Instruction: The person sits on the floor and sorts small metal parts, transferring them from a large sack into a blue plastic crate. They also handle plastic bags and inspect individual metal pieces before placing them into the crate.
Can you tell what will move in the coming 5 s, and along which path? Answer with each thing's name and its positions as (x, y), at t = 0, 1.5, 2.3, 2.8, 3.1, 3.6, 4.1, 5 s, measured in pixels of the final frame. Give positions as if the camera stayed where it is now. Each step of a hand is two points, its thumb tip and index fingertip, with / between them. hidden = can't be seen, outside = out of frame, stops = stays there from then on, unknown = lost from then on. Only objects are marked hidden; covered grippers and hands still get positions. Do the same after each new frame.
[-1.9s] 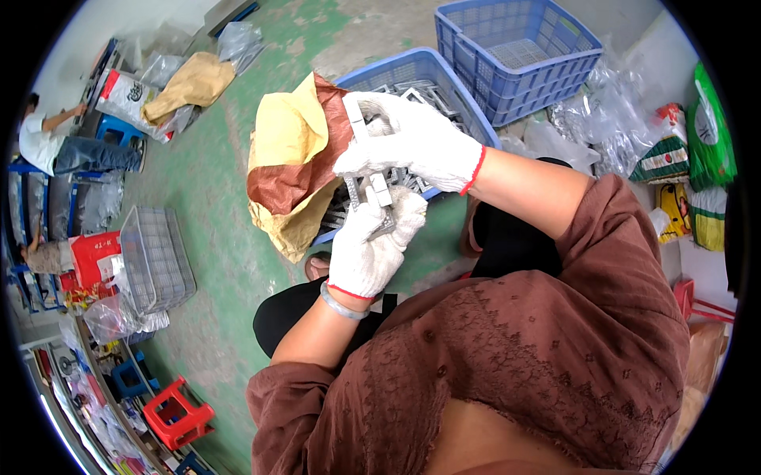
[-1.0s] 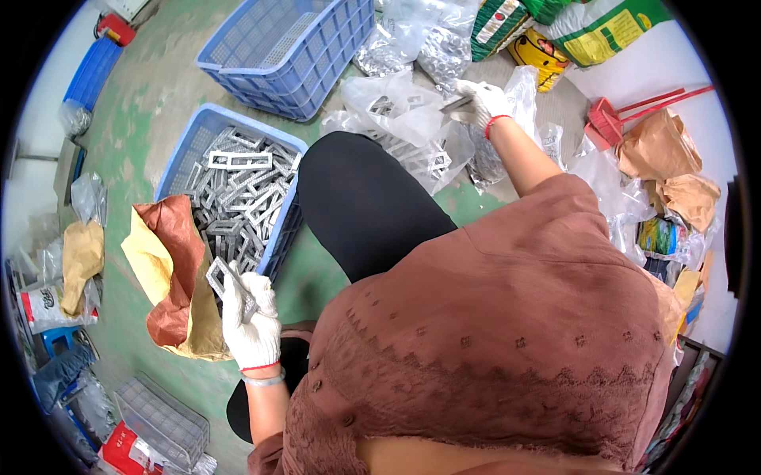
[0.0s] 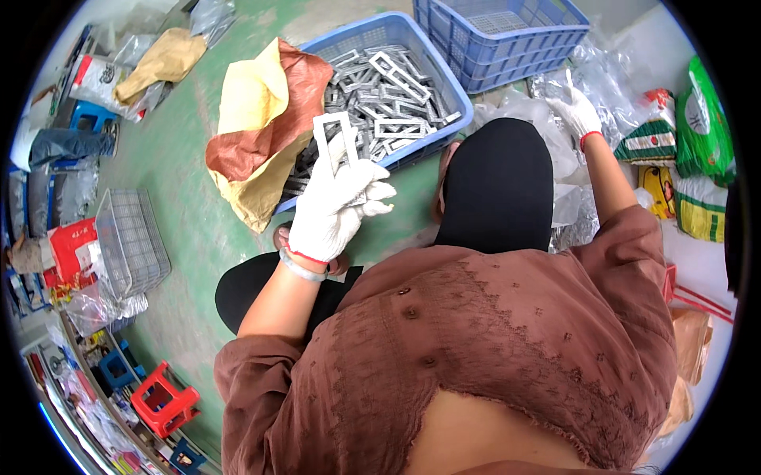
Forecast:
grey rectangular metal frame: (340, 157) (297, 129) (297, 132) (298, 135) (298, 136) (299, 135) (289, 146) (290, 172)
left hand: (360, 165)/(356, 132) (214, 149)/(269, 124) (228, 146)/(267, 123) (236, 143)/(275, 123) (237, 144)/(275, 124) (235, 143)/(279, 127) (235, 144)/(239, 123) (241, 140)/(252, 122)
right hand: (546, 100)/(560, 86) (340, 107)/(316, 94) (340, 116)/(311, 99) (339, 130)/(311, 103) (334, 140)/(309, 108) (335, 130)/(308, 98) (321, 164)/(305, 140) (318, 215)/(307, 188)

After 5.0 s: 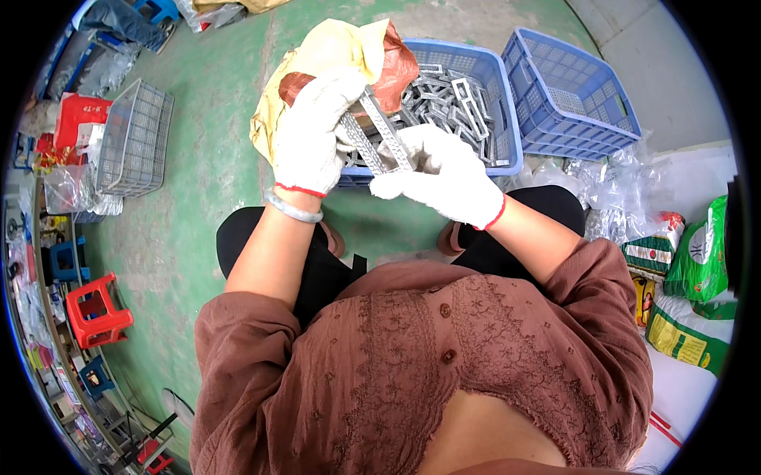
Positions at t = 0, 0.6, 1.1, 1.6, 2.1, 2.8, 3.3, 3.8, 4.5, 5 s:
grey rectangular metal frame: (376, 137) (387, 139) (388, 140) (393, 134) (555, 100) (553, 200) hidden hidden hidden hidden
translucent plastic bag: (549, 177) (549, 177) (549, 177) (549, 177) (549, 177) (549, 177) (549, 200) (559, 212) (591, 222) (589, 218)
left hand: (347, 84)/(359, 76) (352, 90)/(370, 77) (351, 90)/(373, 79) (361, 90)/(386, 90) (370, 92)/(392, 99) (425, 115)/(424, 121) (405, 125)/(407, 131) (411, 136)/(406, 139) (406, 139)/(399, 141) (397, 144)/(389, 144)
right hand: (384, 188)/(383, 159) (382, 190)/(378, 137) (383, 189)/(382, 142) (392, 184)/(398, 144) (580, 113)/(574, 110) (557, 191)/(551, 197) (548, 230)/(551, 228) (586, 226)/(586, 231) (574, 250)/(572, 239) (564, 236)/(562, 238)

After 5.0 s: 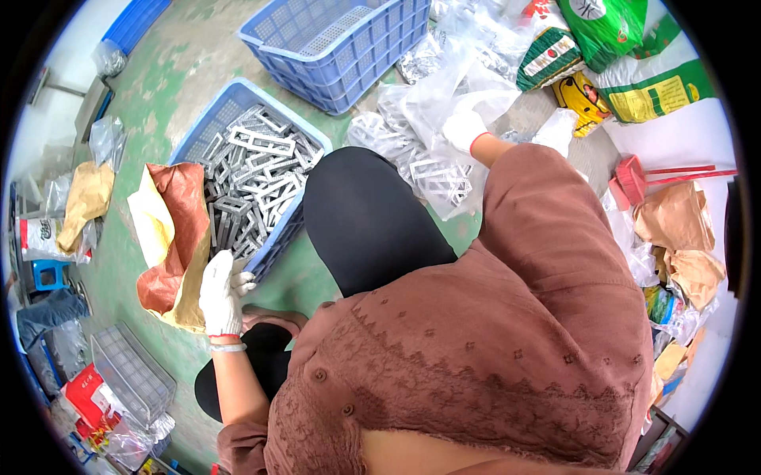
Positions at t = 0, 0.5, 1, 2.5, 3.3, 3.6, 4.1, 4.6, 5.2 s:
translucent plastic bag: (452, 97) (392, 99) (376, 99) stops
grey rectangular metal frame: hidden hidden hidden (205, 242) (210, 234) (216, 238) (370, 46) (398, 58) hidden
left hand: (223, 258)/(227, 253) (202, 275)/(201, 265) (223, 271)/(221, 264) (204, 269)/(198, 246) (214, 263)/(210, 246) (224, 265)/(213, 257) (223, 273)/(207, 253) (237, 270)/(224, 254) (248, 274)/(231, 259)
right hand: (452, 132)/(452, 135) (412, 119)/(408, 107) (302, 194)/(308, 171) (215, 237)/(204, 213) (228, 222)/(206, 208) (222, 228)/(207, 220) (381, 48)/(382, 21) (409, 49)/(411, 43) (326, 75)/(329, 65)

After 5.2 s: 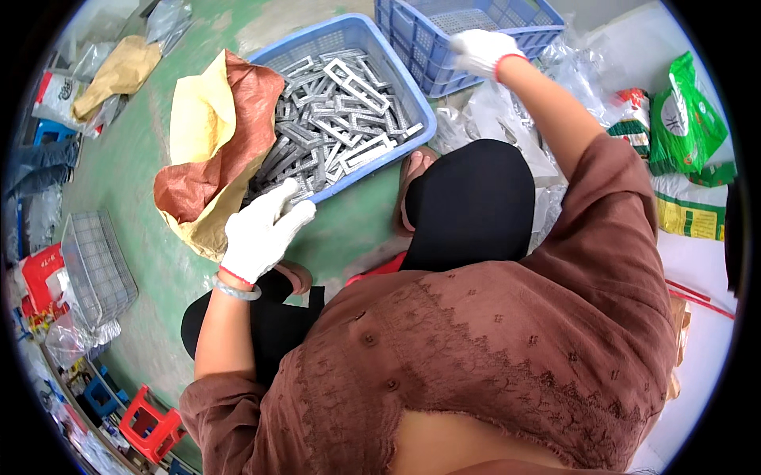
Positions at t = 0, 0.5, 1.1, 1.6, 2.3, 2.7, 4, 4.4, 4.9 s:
grey rectangular metal frame: hidden hidden (354, 113) (255, 173) (233, 171) (234, 171) (255, 174) (272, 191) (269, 223)
grey rectangular metal frame: hidden hidden hidden (269, 157) (254, 121) (257, 119) (276, 88) (259, 117) (257, 161)
left hand: (309, 213)/(289, 188) (299, 216)/(280, 193) (297, 211)/(282, 192) (239, 189)/(227, 149) (214, 188)/(209, 157) (213, 193)/(211, 161) (260, 209)/(174, 154) (240, 197)/(244, 157) (230, 182)/(231, 158)
right hand: (460, 61)/(463, 53) (360, 117)/(374, 101) (370, 129)/(366, 108) (282, 201)/(264, 146) (274, 100)/(245, 122) (271, 112)/(246, 118) (290, 132)/(266, 106) (279, 143)/(248, 117) (280, 181)/(241, 158)

